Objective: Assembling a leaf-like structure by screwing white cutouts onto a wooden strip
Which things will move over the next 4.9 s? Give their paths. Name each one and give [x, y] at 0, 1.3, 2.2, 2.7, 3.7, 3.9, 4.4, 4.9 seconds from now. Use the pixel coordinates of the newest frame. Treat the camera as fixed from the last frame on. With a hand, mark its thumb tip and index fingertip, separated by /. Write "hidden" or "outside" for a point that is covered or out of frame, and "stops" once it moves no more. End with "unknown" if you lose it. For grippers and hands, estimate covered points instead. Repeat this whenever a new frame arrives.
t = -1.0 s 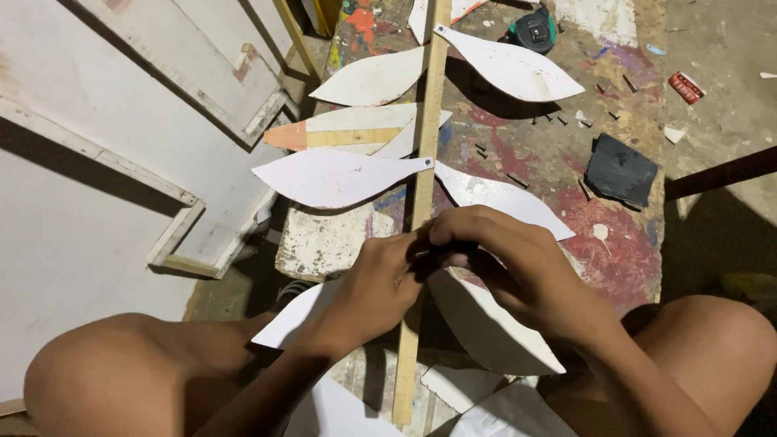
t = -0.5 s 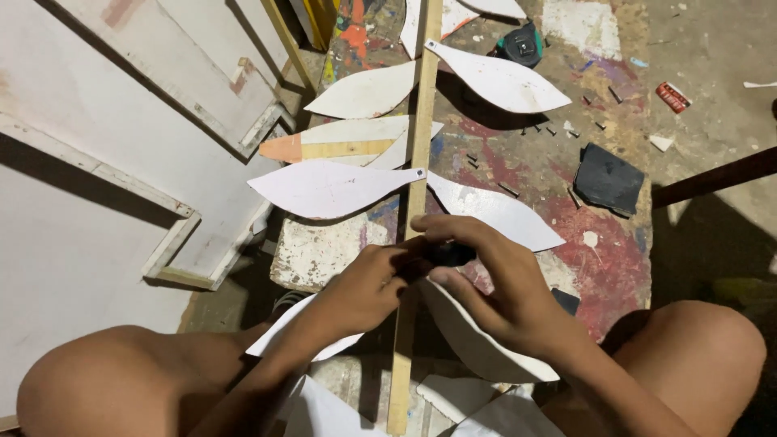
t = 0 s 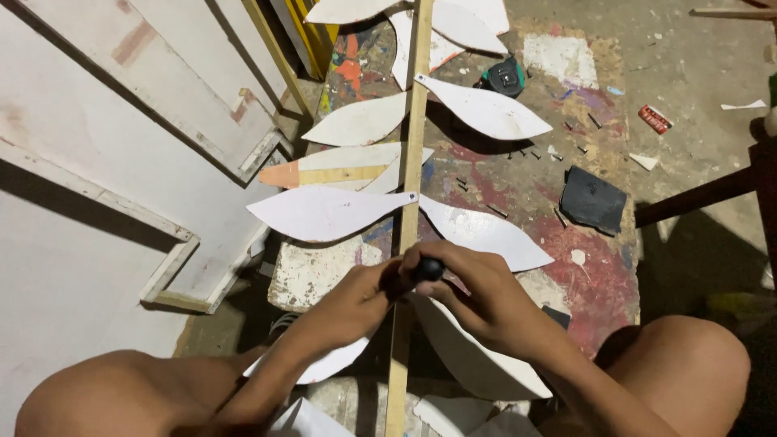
black-handled screwdriver: [427, 269] [430, 271] hidden hidden [436, 275] [430, 269] [437, 281] [378, 242]
left hand: [408, 285]/[426, 280] [388, 292]/[396, 299] [395, 287]/[382, 310] [401, 292]/[401, 285] [392, 294]/[415, 274] [403, 266]/[413, 241] [426, 228]/[445, 248] [388, 220]/[378, 254]
right hand: [421, 285]/[408, 263] [417, 226]/[400, 273] [440, 242]/[408, 290] [388, 275]/[367, 298] [464, 254]/[434, 267] [437, 265]/[419, 244] [451, 294]/[451, 210] [515, 251]/[492, 228]

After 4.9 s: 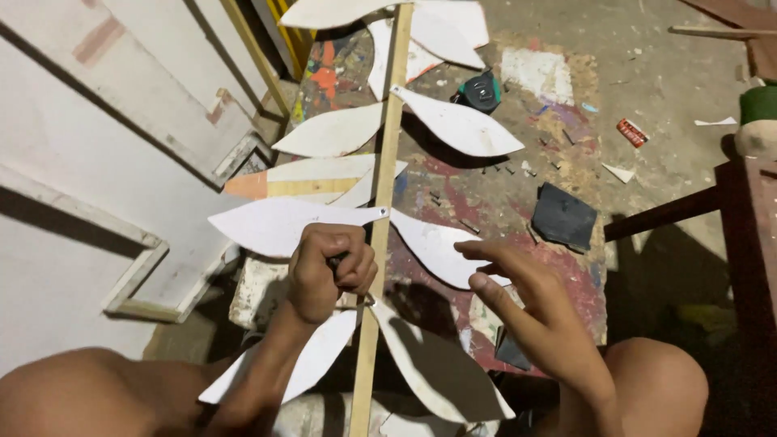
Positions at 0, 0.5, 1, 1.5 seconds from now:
black-handled screwdriver: [338, 263] [388, 283] hidden hidden
left hand: [348, 241]/[337, 276] [422, 254]/[441, 256] unknown
right hand: [473, 278]/[455, 252] [460, 272]/[444, 264] [317, 247]/[316, 161] [284, 292]/[312, 219]

